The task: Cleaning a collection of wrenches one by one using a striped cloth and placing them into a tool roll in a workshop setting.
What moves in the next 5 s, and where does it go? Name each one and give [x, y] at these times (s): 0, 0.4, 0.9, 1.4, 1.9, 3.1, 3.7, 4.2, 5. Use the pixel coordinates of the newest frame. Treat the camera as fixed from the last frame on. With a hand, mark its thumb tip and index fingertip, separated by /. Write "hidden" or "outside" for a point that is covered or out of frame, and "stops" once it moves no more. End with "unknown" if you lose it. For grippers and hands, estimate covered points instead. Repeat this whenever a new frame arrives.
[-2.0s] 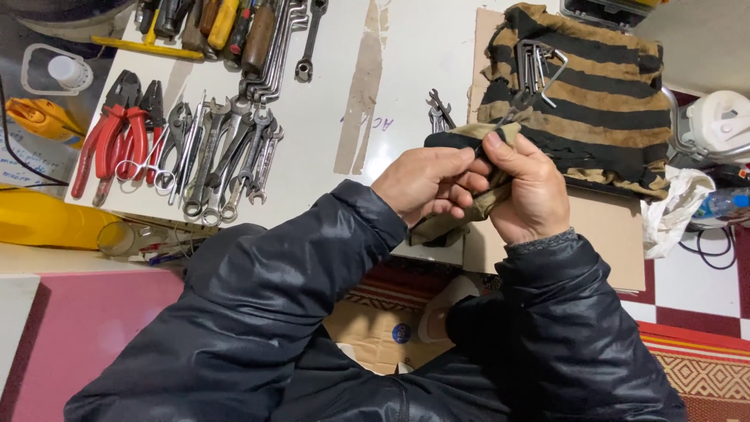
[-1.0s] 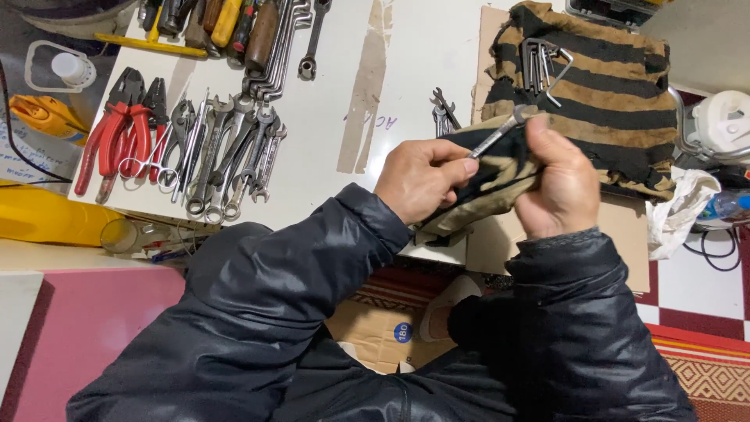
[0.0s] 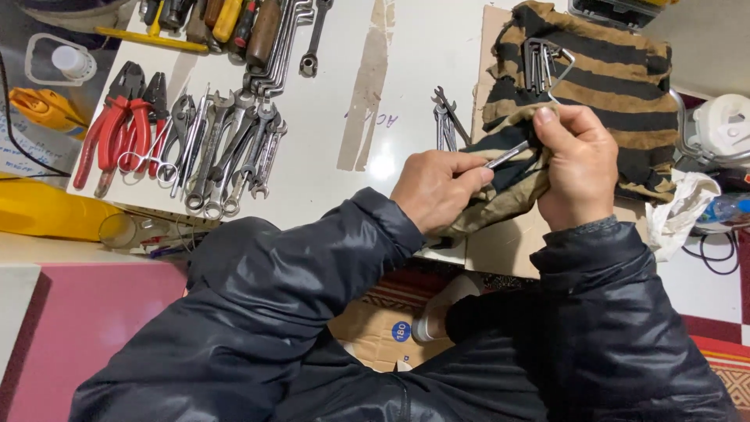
small silver open-ended wrench: [500, 158] [484, 157] [497, 142] [498, 153] [470, 134] [485, 166] [466, 132] [471, 144] [480, 164]
black and beige striped rag: [504, 176] [495, 189] [504, 156] [501, 170] [499, 141] [491, 165] [443, 234] [492, 137] [505, 142]
left hand: [483, 179]/[492, 165] [467, 160]/[473, 160] [473, 155]/[484, 166] [485, 164]/[483, 163] [452, 146]/[469, 157] [469, 179]/[482, 189] [454, 149]/[469, 153] [465, 160]/[479, 172] [469, 175]/[478, 182]
right hand: [545, 116]/[542, 112] [509, 150]/[507, 138] [570, 105]/[558, 95] [536, 105]/[533, 98] [542, 103]/[527, 100] [534, 118]/[530, 114] [466, 226]/[463, 200] [483, 156]/[492, 130] [511, 127]/[511, 128]

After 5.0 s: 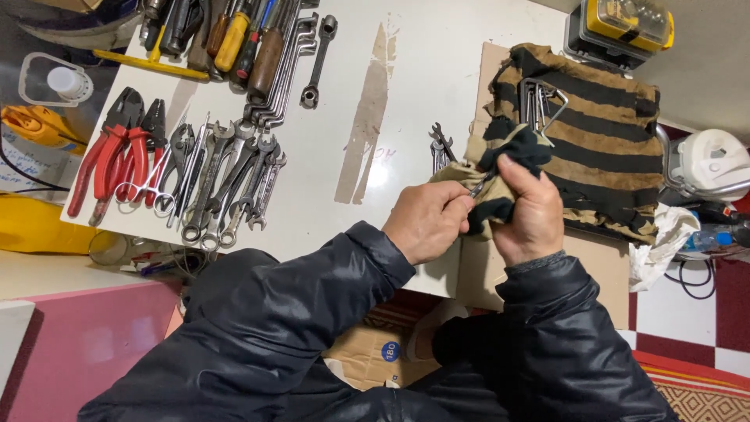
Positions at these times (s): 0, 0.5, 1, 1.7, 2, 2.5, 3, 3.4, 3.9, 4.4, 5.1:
small silver open-ended wrench: [476, 190] [483, 186] [471, 186] [471, 185] [486, 183] [482, 188] [478, 179] [486, 182] [491, 189] [480, 182] [482, 173]
black and beige striped rag: [500, 170] [502, 172] [493, 174] [492, 174] [505, 172] [501, 172] [485, 185] [518, 163] [507, 187] [513, 178] [517, 180]
left hand: [465, 201]/[473, 207] [468, 199]/[475, 210] [462, 190]/[471, 201] [462, 188]/[469, 199] [468, 197]/[473, 209] [474, 195]/[475, 211] [465, 187]/[470, 204] [468, 188]/[472, 204] [476, 190]/[479, 208] [465, 191]/[478, 204] [463, 190]/[478, 198]
right hand: [506, 157]/[506, 158] [519, 148]/[519, 150] [485, 167]/[491, 165] [485, 165]/[488, 162] [525, 143]/[522, 143] [512, 154]/[512, 150] [487, 173]/[487, 171] [537, 140]/[534, 138] [542, 147]/[536, 143] [545, 152]/[544, 146] [541, 158]/[549, 146]

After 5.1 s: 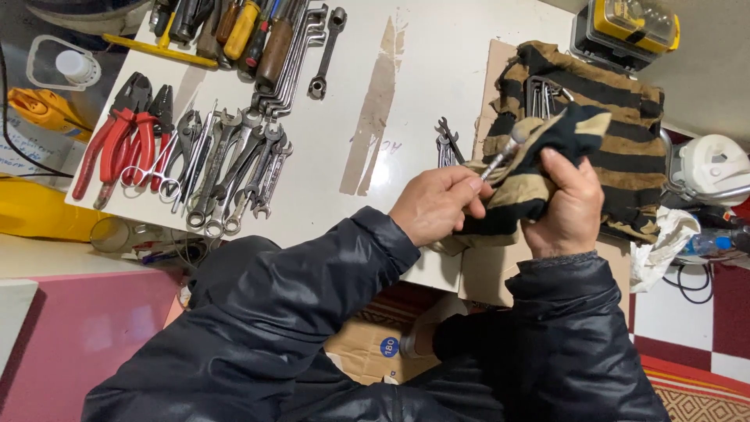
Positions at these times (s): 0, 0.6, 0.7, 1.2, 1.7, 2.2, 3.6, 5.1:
small silver open-ended wrench: [490, 168] [474, 151] [479, 152] [485, 154] [483, 151] [479, 148] [492, 163] [495, 160]
black and beige striped rag: [525, 176] [481, 189] [488, 187] [488, 189] [477, 193] [478, 196] [496, 187] [503, 182]
left hand: [471, 184]/[485, 193] [460, 159]/[475, 166] [465, 161]/[476, 164] [470, 164]/[478, 168] [471, 156]/[481, 171] [463, 150]/[472, 152] [479, 169]/[486, 167] [480, 169]/[491, 164]
right hand: [550, 154]/[559, 142] [475, 175]/[486, 160] [487, 165]/[499, 155] [489, 166]/[496, 141] [482, 167]/[481, 148] [478, 167]/[482, 159] [518, 145]/[526, 133] [537, 134]/[541, 126]

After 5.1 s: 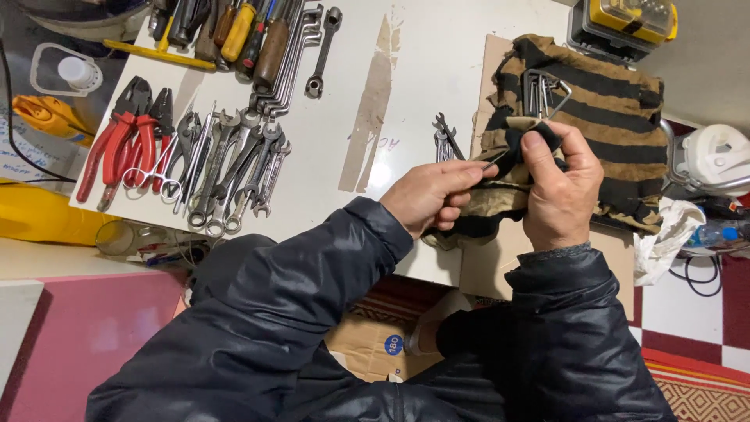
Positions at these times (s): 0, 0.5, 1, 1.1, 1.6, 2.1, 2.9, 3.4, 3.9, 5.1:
small silver open-ended wrench: [491, 161] [478, 156] [479, 148] [481, 149] [482, 145] [480, 145] [484, 153] [483, 148] [482, 161] [492, 167]
black and beige striped rag: [499, 182] [486, 186] [468, 200] [471, 203] [468, 203] [472, 196] [486, 192] [483, 192] [491, 188] [504, 181]
left hand: [476, 170]/[487, 164] [461, 158]/[471, 151] [463, 154]/[477, 169] [467, 157]/[480, 172] [464, 148]/[475, 177] [464, 144]/[476, 169] [470, 147]/[480, 168] [470, 155]/[479, 159] [468, 163]/[485, 163] [473, 181]/[490, 167]
right hand: [531, 133]/[535, 126] [496, 151]/[507, 143] [470, 163]/[472, 156] [477, 159]/[479, 153] [470, 165]/[473, 157] [480, 158]/[486, 151] [498, 148]/[503, 139] [489, 151]/[498, 141] [506, 142]/[507, 133] [540, 137]/[544, 136]

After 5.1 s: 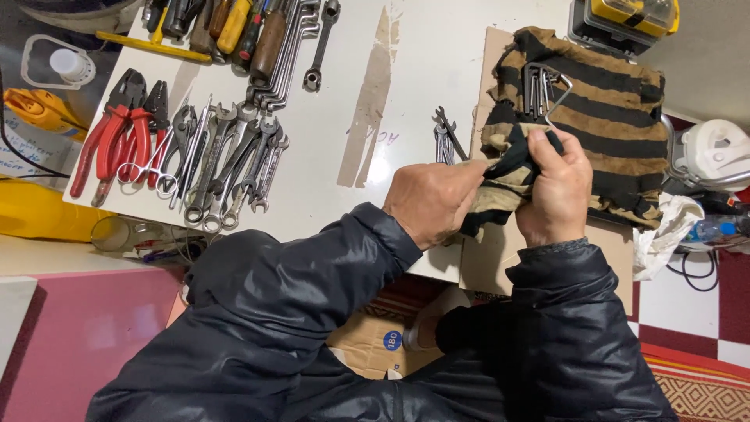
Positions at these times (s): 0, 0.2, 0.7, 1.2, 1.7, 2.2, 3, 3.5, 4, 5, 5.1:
small silver open-ended wrench: [492, 162] [485, 158] [484, 168] [477, 152] [484, 154] [473, 142] [461, 149] [473, 159] [488, 171] [491, 166] [495, 165]
black and beige striped rag: [504, 176] [512, 166] [493, 177] [504, 170] [501, 179] [486, 189] [484, 166] [485, 178] [505, 174] [505, 164] [507, 167]
left hand: [473, 175]/[490, 161] [467, 174]/[472, 160] [460, 179]/[479, 162] [463, 159]/[471, 157] [465, 159]/[473, 164] [469, 136]/[467, 138] [463, 165]/[466, 162] [462, 182]/[475, 170] [476, 184]/[478, 180] [476, 176]/[481, 180] [477, 177]/[481, 181]
right hand: [541, 131]/[544, 130] [558, 126]/[569, 119] [504, 133]/[501, 142] [560, 121]/[542, 121] [532, 127]/[526, 113] [505, 152]/[509, 141] [498, 151]/[509, 108] [481, 163]/[482, 156] [518, 142]/[527, 133] [528, 136]/[541, 116] [544, 136]/[547, 126]

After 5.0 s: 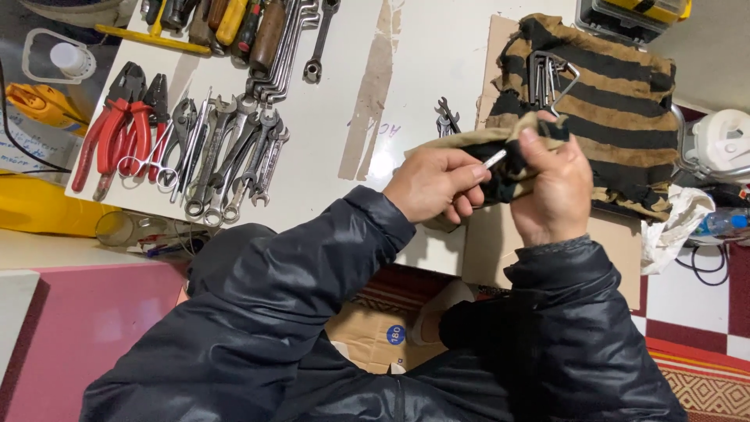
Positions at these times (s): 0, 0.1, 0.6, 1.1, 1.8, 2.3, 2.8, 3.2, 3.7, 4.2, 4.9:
small silver open-ended wrench: [492, 161] [496, 160] [500, 158] [486, 135] [490, 135] [483, 154] [500, 148] [499, 161] [491, 152] [496, 162] [501, 154]
black and beige striped rag: [506, 158] [508, 161] [512, 163] [442, 218] [492, 132] [509, 144] [535, 137] [529, 147] [523, 136] [526, 164] [532, 158]
left hand: [476, 171]/[482, 175] [477, 171]/[481, 176] [478, 168]/[485, 169] [472, 152]/[473, 148] [475, 157]/[486, 157] [477, 171]/[488, 168] [479, 164]/[493, 174] [479, 168]/[497, 180] [479, 166]/[480, 175] [469, 172]/[472, 168] [479, 164]/[478, 167]
right hand: [529, 129]/[542, 109] [545, 129]/[549, 119] [564, 128]/[554, 129] [440, 212]/[455, 204] [515, 166]/[503, 138] [515, 137]/[539, 124] [566, 128]/[570, 80] [547, 127]/[552, 114] [533, 138]/[536, 119] [547, 126]/[544, 121] [571, 123]/[562, 109]

